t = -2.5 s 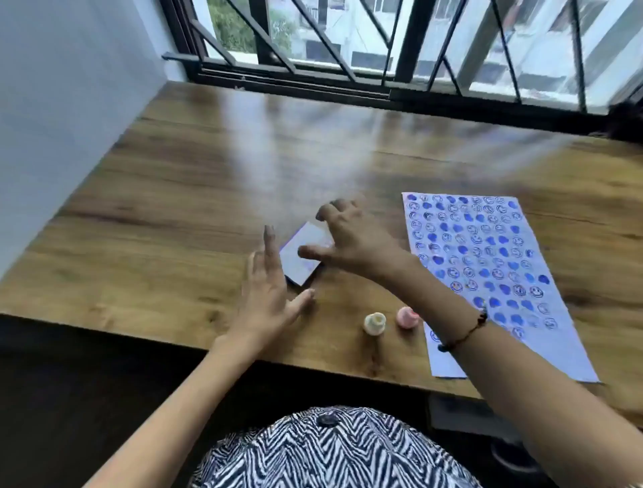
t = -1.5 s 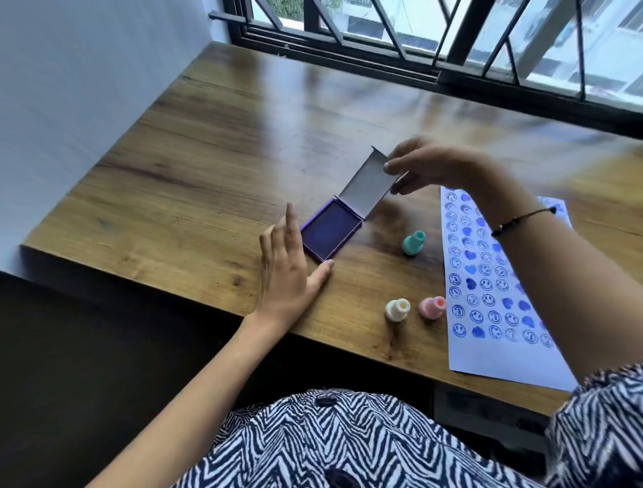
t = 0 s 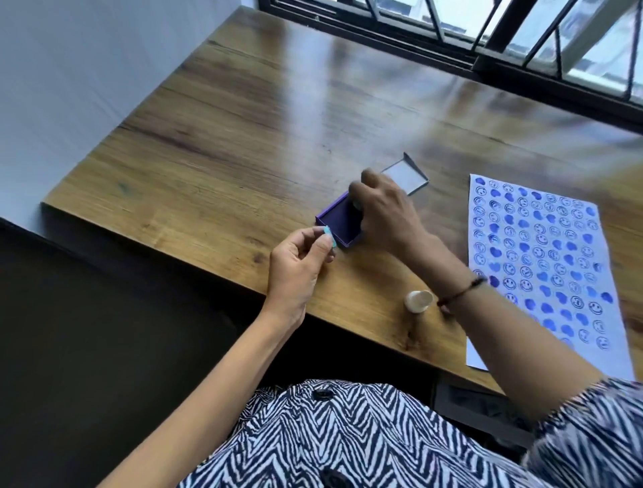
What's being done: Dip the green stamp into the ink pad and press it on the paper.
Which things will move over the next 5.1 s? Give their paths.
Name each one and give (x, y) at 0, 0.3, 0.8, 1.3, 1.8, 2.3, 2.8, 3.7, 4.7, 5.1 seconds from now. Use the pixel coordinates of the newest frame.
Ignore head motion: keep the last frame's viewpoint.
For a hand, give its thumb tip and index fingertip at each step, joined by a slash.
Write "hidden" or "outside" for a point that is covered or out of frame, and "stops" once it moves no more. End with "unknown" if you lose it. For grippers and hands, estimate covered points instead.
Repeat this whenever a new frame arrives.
green stamp: hidden (360, 197) (367, 194) (364, 206) (355, 211) (585, 294) (610, 359) (594, 352) (638, 365) (601, 314)
green stamp cap: (330, 237) (331, 239) (335, 240) (336, 238) (337, 238) (530, 308) (561, 383) (567, 381) (591, 346) (570, 301)
left hand: (327, 236)/(331, 230) (331, 239)/(334, 234) (336, 241)/(338, 234) (338, 241)/(340, 231) (338, 241)/(343, 234) (544, 321)/(537, 303) (577, 389)/(564, 363) (584, 387)/(564, 361) (577, 344)/(586, 343) (544, 294)/(548, 299)
right hand: (369, 201)/(360, 198) (366, 193)/(356, 189) (376, 199)/(363, 194) (371, 201)/(361, 196) (361, 209)/(355, 202) (563, 292)/(570, 283) (599, 355)/(600, 344) (597, 357)/(589, 344) (600, 347)/(622, 344) (562, 298)/(576, 295)

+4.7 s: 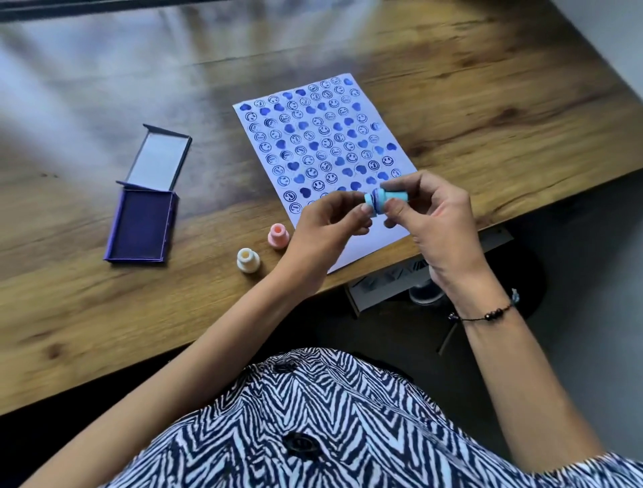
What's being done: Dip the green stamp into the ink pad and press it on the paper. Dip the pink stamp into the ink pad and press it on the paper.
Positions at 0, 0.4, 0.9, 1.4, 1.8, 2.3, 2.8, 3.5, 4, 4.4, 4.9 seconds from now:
green stamp: (391, 199) (341, 182) (237, 181) stops
green stamp cap: (370, 203) (326, 184) (238, 186) stops
pink stamp: (278, 235) (278, 235) (278, 235) (217, 206) (166, 213) (125, 208) hidden hidden (167, 212) (401, 173) (412, 191)
pink stamp cap: (279, 242) (279, 242) (279, 242) (211, 215) (158, 224) (88, 251) (92, 247) (101, 247) (110, 241) (377, 224) (383, 234)
left hand: (368, 206)/(374, 200) (321, 185)/(328, 187) (193, 197)/(193, 179) (192, 223)/(195, 206) (155, 227)/(159, 225) (89, 250)/(83, 248) (97, 249)/(89, 246) (104, 248)/(93, 244) (114, 241)/(106, 237) (382, 232)/(374, 224) (392, 233)/(379, 228)
right hand: (378, 198)/(383, 187) (327, 182)/(329, 174) (231, 181)/(223, 159) (206, 207)/(208, 204) (164, 215)/(145, 217) (120, 190)/(124, 195) (122, 199)/(112, 202) (120, 241)/(116, 238) (168, 213)/(160, 214) (392, 172)/(392, 164) (413, 188)/(408, 184)

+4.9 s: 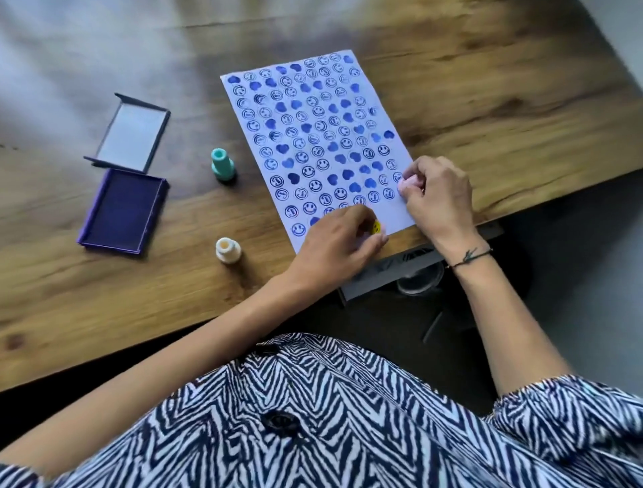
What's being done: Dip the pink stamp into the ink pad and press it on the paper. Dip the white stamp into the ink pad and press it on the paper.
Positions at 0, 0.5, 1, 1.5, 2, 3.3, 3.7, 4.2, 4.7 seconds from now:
pink stamp: (410, 184) (405, 187) (433, 176) (427, 188) (360, 187) (244, 186) stops
pink stamp cap: (377, 228) (378, 226) (378, 228) (369, 208) (343, 191) hidden hidden hidden hidden
white stamp: (228, 250) (228, 250) (228, 250) (228, 250) (228, 250) (146, 244) (100, 182) (127, 191) (124, 194)
white stamp cap: (229, 257) (229, 257) (229, 257) (229, 257) (229, 257) (136, 254) (103, 251) (110, 248) (126, 243)
left hand: (386, 229)/(373, 222) (390, 224)/(373, 219) (390, 226)/(375, 221) (374, 211)/(370, 211) (346, 190)/(342, 199) (124, 259)/(121, 248) (79, 249)/(88, 250) (91, 248)/(95, 247) (117, 244)/(111, 243)
right hand: (411, 181)/(406, 176) (411, 179)/(405, 177) (432, 170)/(425, 171) (413, 183)/(418, 178) (341, 181)/(346, 179) (124, 254)/(110, 248) (87, 177)/(72, 180) (118, 178)/(108, 181) (118, 190)/(106, 196)

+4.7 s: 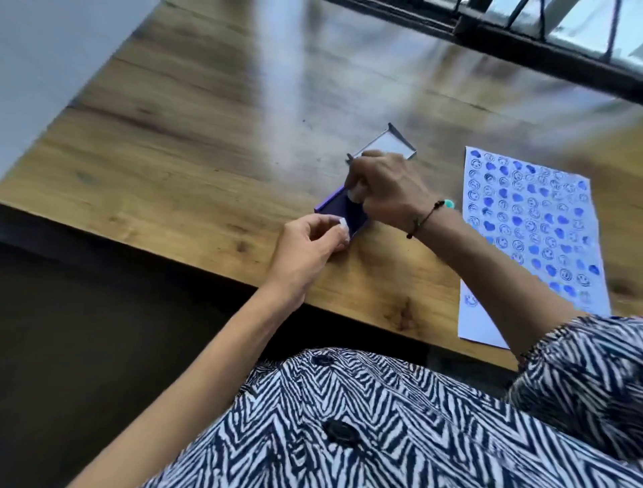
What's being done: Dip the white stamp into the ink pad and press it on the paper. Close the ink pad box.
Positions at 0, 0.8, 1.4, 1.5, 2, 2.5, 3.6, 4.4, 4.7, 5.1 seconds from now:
white stamp: (357, 192) (453, 250) (494, 308) (497, 307) (629, 304) (614, 287) outside (629, 285) (567, 223) (453, 176)
white stamp cap: (344, 227) (413, 261) (472, 283) (476, 286) (594, 309) (589, 314) hidden (609, 274) (554, 218) hidden
left hand: (348, 226)/(353, 225) (417, 266)/(427, 251) (474, 286)/(485, 272) (479, 289)/(491, 277) (601, 308)/(599, 301) (587, 312)/(593, 304) (595, 314)/(596, 307) (599, 275)/(604, 267) (538, 217)/(533, 210) (389, 158)/(381, 137)
right hand: (363, 189)/(351, 188) (442, 247)/(449, 242) (493, 306)/(496, 297) (496, 306)/(500, 297) (629, 303)/(628, 297) (624, 287)/(616, 278) outside (621, 272)/(635, 275) (550, 213)/(567, 217) (461, 170)/(457, 161)

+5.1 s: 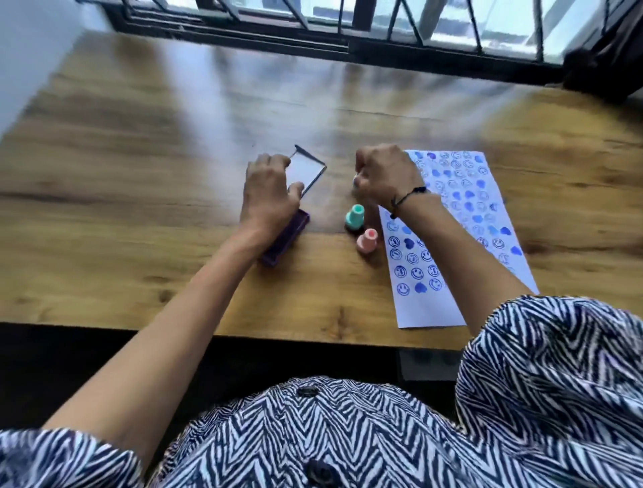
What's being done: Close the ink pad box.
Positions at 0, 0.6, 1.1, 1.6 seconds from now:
white ink pad lid: (301, 172) (285, 133) (266, 173) (273, 230)
white stamp: (358, 181) (351, 182) (344, 183) (344, 183)
left hand: (294, 178)/(284, 159) (289, 157)/(260, 127) (273, 205)/(233, 162) (214, 212)/(212, 180)
right hand: (364, 174)/(360, 166) (296, 116)/(299, 142) (283, 135)/(231, 173) (265, 260)/(270, 201)

